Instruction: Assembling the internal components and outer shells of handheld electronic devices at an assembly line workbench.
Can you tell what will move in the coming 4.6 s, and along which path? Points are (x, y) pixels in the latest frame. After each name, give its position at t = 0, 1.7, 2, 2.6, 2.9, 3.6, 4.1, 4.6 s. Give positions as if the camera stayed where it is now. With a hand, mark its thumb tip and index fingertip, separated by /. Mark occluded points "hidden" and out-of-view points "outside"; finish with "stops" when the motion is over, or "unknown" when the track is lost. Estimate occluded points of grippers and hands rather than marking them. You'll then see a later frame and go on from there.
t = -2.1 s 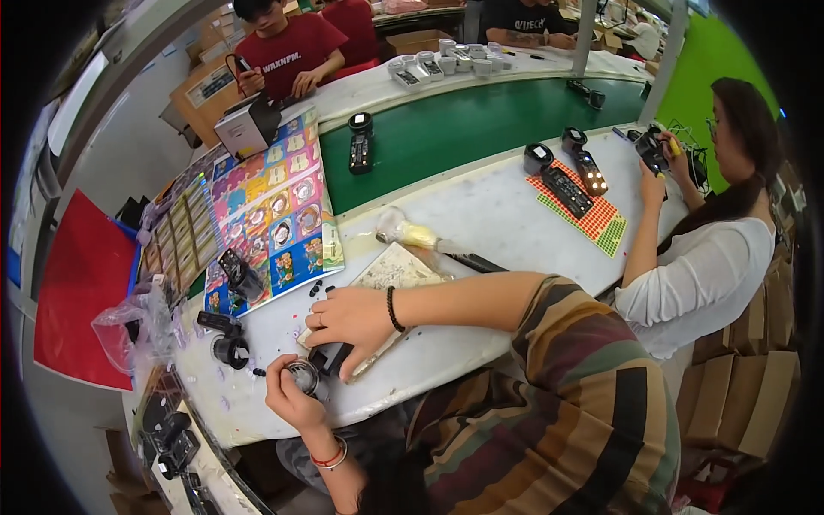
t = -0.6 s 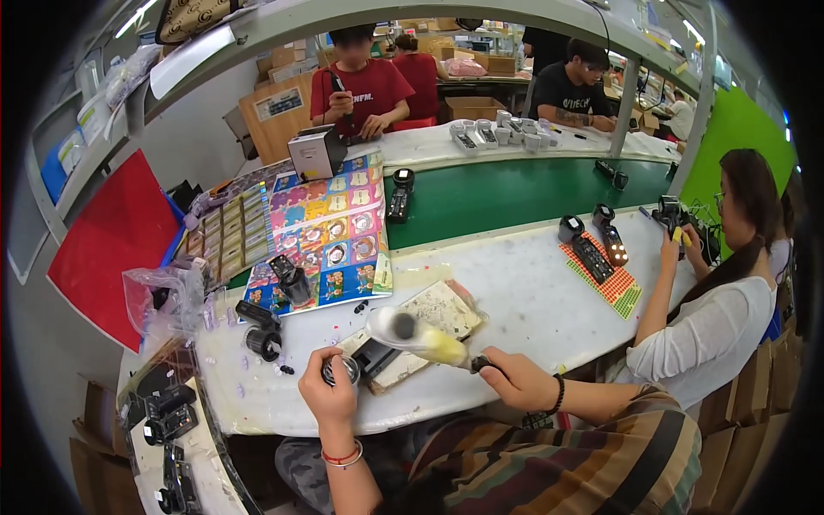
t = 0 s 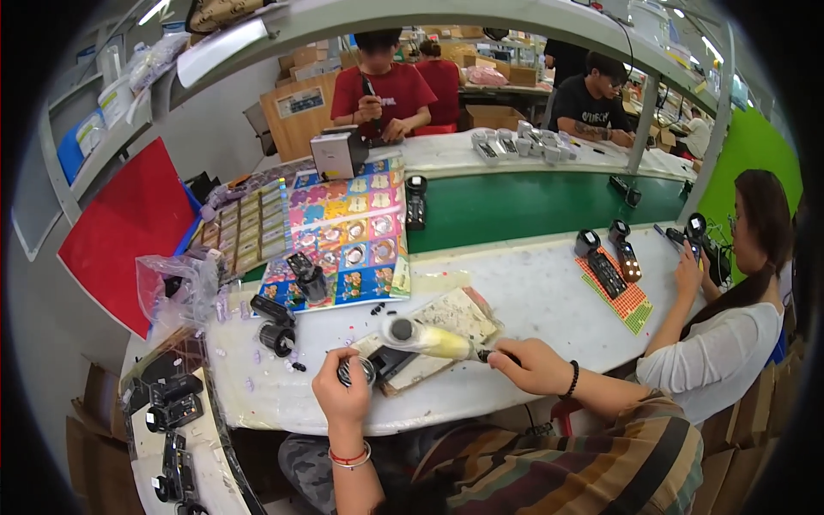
plastic-wrapped mallet with black handle: (444, 344) (489, 292) stops
black handheld fan: (376, 364) (371, 326) (374, 326) (374, 325) (373, 326) (375, 325) (391, 328) outside
left hand: (351, 357)/(351, 353) (413, 356)/(377, 329) (409, 356)/(370, 327) (409, 355)/(370, 326) (409, 355)/(372, 330) (409, 355)/(373, 332) (397, 343)/(381, 331) outside/(233, 511)
right hand: (486, 359)/(493, 361) (381, 317)/(363, 321) (382, 323)/(364, 322) (390, 339)/(361, 319) (380, 329)/(362, 327) (382, 311)/(370, 330) (400, 305)/(381, 329) (394, 329)/(381, 352)

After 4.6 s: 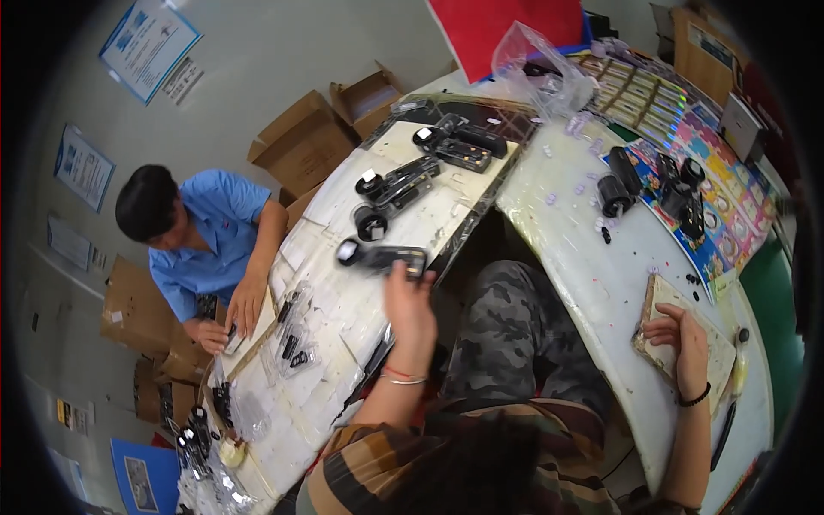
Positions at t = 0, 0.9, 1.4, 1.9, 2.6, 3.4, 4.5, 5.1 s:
black handheld fan: (382, 257) (344, 259) stops
bunch of clear plastic covers with black buttons: (294, 337) (294, 337) (289, 315) (288, 311) (510, 213) (562, 179) stops
left hand: (399, 260)/(404, 255) (299, 355)/(273, 311) (296, 332)/(278, 300) (293, 329)/(274, 303) (485, 182)/(497, 186) (539, 143)/(522, 124) (524, 75)/(522, 71) (502, 55)/(505, 54)
right hand: (686, 309)/(657, 308) (687, 310)/(655, 318) (676, 317)/(649, 322) (673, 322)/(650, 327) (656, 325)/(640, 329) (650, 339)/(640, 337) (663, 343)/(654, 331) (659, 342)/(650, 334)

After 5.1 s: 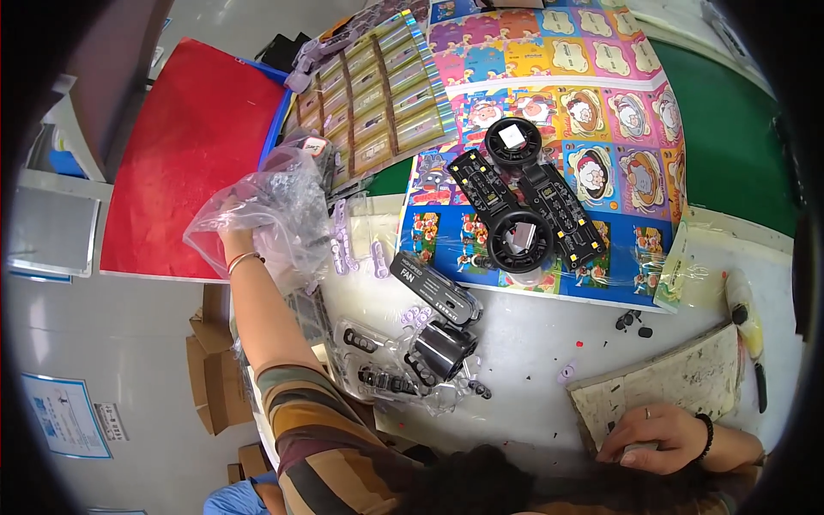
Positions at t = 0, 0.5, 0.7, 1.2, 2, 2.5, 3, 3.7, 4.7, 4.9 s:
black handheld fan: (500, 212) (500, 212) (500, 212) (500, 212) (500, 212) (500, 212) (500, 212) (509, 219) (609, 491) (629, 479)
handful of small black buttons: hidden (246, 250) (262, 264) (559, 288) (582, 324) (572, 324) stops
left hand: (243, 198)/(244, 190) (243, 235)/(234, 236) (261, 257)/(244, 251) (574, 321)/(572, 299) (582, 348)/(589, 319) (449, 327)/(424, 292) (480, 266)/(429, 222) (542, 238)/(477, 192) (552, 507)/(581, 501) (562, 489)/(577, 482)
right hand: (618, 462)/(605, 457) (609, 449)/(603, 449) (603, 452)/(595, 445) (591, 451)/(584, 442) (590, 452)/(583, 440) (587, 448)/(584, 435) (585, 448)/(579, 436) (578, 452)/(576, 438) (637, 457)/(605, 449) (665, 430)/(639, 423)

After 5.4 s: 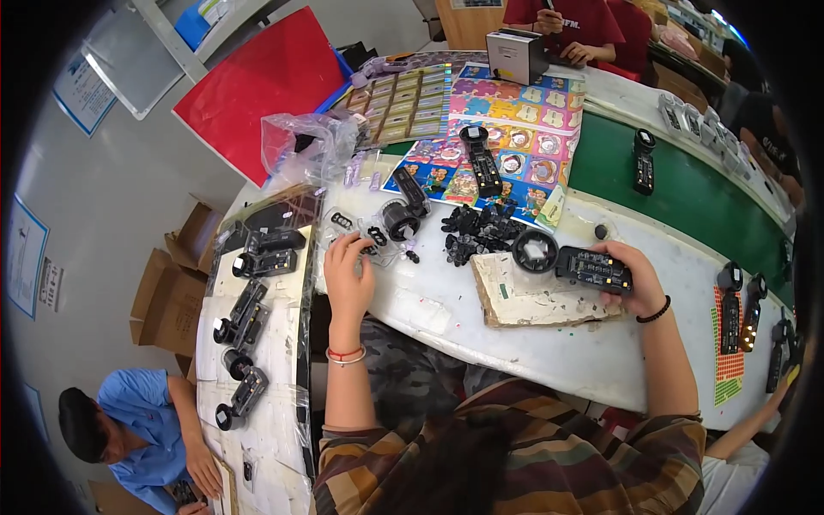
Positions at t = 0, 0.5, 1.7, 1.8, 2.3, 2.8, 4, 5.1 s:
black handheld fan: (573, 263) (640, 214) (641, 241) (641, 241) (641, 241) (645, 236) (505, 283) (496, 283)
clear plastic cover with black button: hidden (354, 248) (522, 290) (519, 288) (522, 289) (529, 287) hidden hidden
left hand: (363, 258)/(367, 242) (369, 246)/(366, 236) (520, 304)/(521, 276) (520, 304)/(521, 276) (520, 307)/(523, 291) (516, 301)/(518, 277) (473, 260)/(488, 258) (484, 264)/(488, 264)
right hand: (613, 241)/(593, 250) (669, 215)/(655, 212) (541, 290)/(543, 284) (539, 295)/(539, 287) (556, 299)/(551, 280) (648, 271)/(652, 255) (520, 310)/(509, 267) (497, 302)/(503, 268)

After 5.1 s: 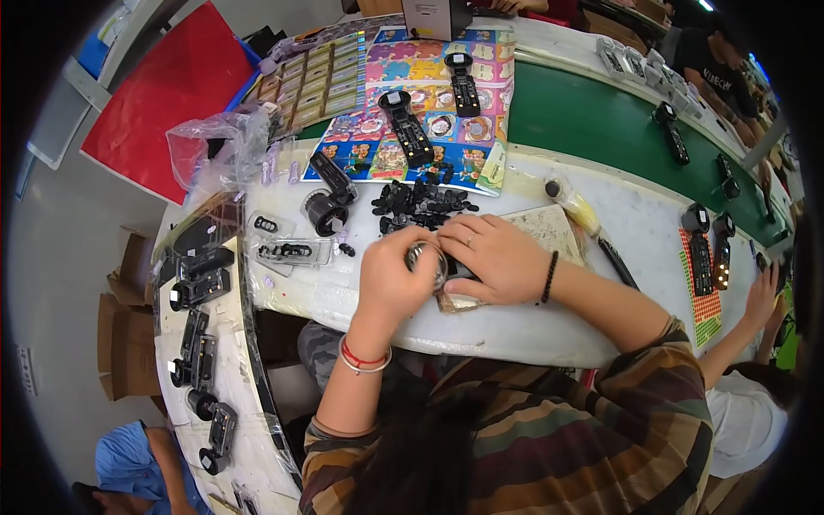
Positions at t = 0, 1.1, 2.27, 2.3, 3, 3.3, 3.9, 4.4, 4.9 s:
plastic-wrapped mallet with black handle: (592, 225) (597, 221) (602, 217) (602, 217) (602, 217) (602, 217) (602, 217) (602, 217) (580, 204)
black handheld fan: (444, 267) (470, 261) (479, 268) (481, 274) (453, 240) (459, 245) (455, 244) (460, 239) (445, 255)
left hand: (428, 246)/(431, 244) (432, 243)/(435, 242) (436, 247)/(437, 245) (443, 253)/(443, 249) (444, 255)/(428, 226) (454, 260)/(429, 231) (449, 266)/(431, 232) (465, 267)/(442, 228) (471, 302)/(432, 244)
right hand: (450, 284)/(450, 244) (616, 265)/(619, 256) (554, 272)/(564, 228) (536, 280)/(540, 235) (479, 230)/(457, 208) (475, 236)/(466, 215) (467, 261)/(463, 221) (469, 257)/(467, 220) (601, 234)/(605, 218)

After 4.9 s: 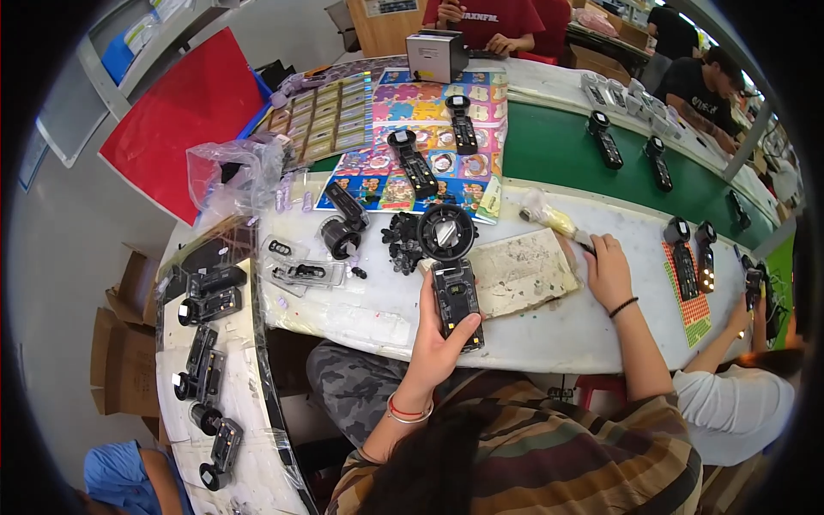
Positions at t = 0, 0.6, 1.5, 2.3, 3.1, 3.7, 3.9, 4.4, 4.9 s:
plastic-wrapped mallet with black handle: (566, 229) (511, 307) (597, 239) hidden (591, 251) stops
black handheld fan: (452, 273) (435, 272) (382, 298) (195, 474) (184, 435) (184, 435) (184, 435) (184, 435) hidden
black handheld fan: (344, 221) (344, 221) (344, 221) (344, 221) (392, 328) (363, 357) (356, 369) (356, 373) (202, 427)
left hand: (475, 316)/(438, 267) (467, 330)/(419, 279) (374, 309)/(395, 294) (192, 472)/(191, 463) (317, 307)/(360, 278) (318, 377)/(337, 333) (395, 385)/(367, 358) (420, 392)/(376, 360) (206, 421)/(206, 404)
right hand: (587, 256)/(591, 241) (542, 329)/(538, 312) (614, 263)/(622, 247) (380, 198)/(349, 194) (423, 347)/(409, 328) (401, 377)/(393, 361) (393, 382)/(381, 365) (394, 389)/(381, 368) (399, 394)/(382, 380)

